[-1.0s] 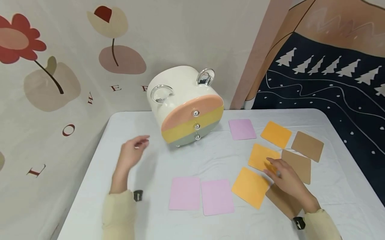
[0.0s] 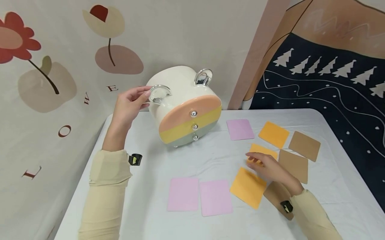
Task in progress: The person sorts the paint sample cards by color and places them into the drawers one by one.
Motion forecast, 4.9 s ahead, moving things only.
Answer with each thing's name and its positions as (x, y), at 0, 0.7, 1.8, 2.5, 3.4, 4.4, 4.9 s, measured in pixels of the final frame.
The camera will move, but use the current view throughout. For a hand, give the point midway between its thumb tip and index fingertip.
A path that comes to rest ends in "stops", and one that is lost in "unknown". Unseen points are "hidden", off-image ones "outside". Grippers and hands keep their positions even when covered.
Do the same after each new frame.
peach drawer with silver knob: (191, 111) (191, 111) (194, 121) (199, 127) stops
right hand: (242, 161) (199, 121) (201, 127) (212, 139) (277, 149) (271, 190) (272, 190)

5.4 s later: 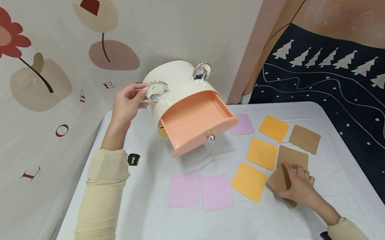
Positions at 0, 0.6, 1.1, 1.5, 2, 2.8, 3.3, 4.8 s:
brown square card: (283, 185) (270, 131) (231, 102) (209, 102) (198, 110) (198, 120) stops
right hand: (275, 178) (261, 123) (224, 92) (203, 97) (193, 95) (230, 101) (262, 125) (291, 163)

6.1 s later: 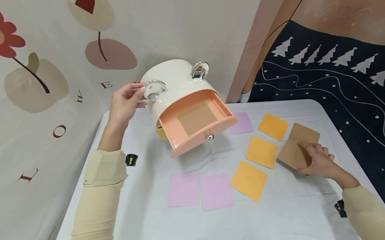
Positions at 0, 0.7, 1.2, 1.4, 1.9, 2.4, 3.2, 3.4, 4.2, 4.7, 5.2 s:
brown square card: (294, 156) (270, 117) (229, 97) (215, 100) (202, 108) (196, 118) stops
right hand: (295, 156) (270, 116) (231, 94) (217, 95) (203, 102) (204, 102) (264, 114) (279, 119) (303, 137) stops

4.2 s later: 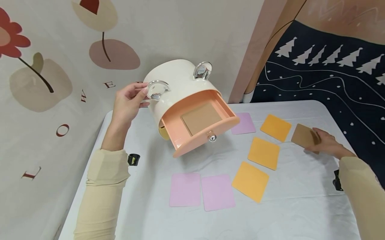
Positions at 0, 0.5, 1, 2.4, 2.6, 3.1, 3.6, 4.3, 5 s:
brown square card: (306, 137) (305, 137) (304, 139) (257, 103) (240, 101) (215, 105) (215, 121) (205, 117) (205, 117)
right hand: (307, 139) (305, 139) (306, 140) (258, 102) (241, 99) (216, 101) (211, 101) (237, 113) (228, 110)

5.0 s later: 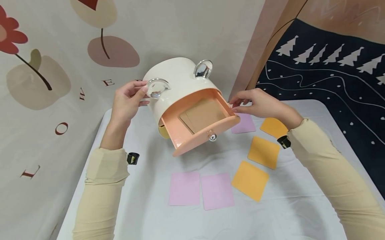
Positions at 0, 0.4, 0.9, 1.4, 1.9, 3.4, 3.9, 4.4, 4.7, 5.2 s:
peach drawer with silver knob: (200, 122) (200, 122) (200, 122) (200, 122) (195, 117) (190, 106) stops
yellow drawer with silver knob: (164, 132) (164, 132) (164, 132) (164, 132) (164, 132) (193, 123) (197, 130) (201, 134) stops
right hand: (228, 109) (243, 112) (235, 135) (216, 141) (205, 128) (195, 130) (205, 146) (211, 157) (214, 158) (249, 139)

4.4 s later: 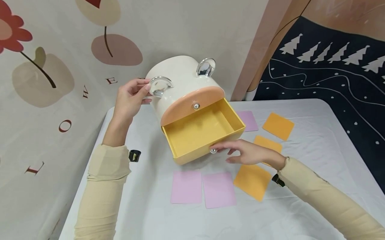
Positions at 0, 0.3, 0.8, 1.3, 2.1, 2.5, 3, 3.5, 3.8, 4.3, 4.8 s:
orange square card: (279, 127) (279, 127) (279, 127) (279, 127) (278, 126) (277, 126) (278, 127) (278, 128) (279, 128) (284, 123) (281, 108)
right hand: (213, 155) (217, 156) (252, 138) (277, 132) (282, 130) (282, 131) (285, 129) (286, 132) (289, 132) (298, 116) (292, 93)

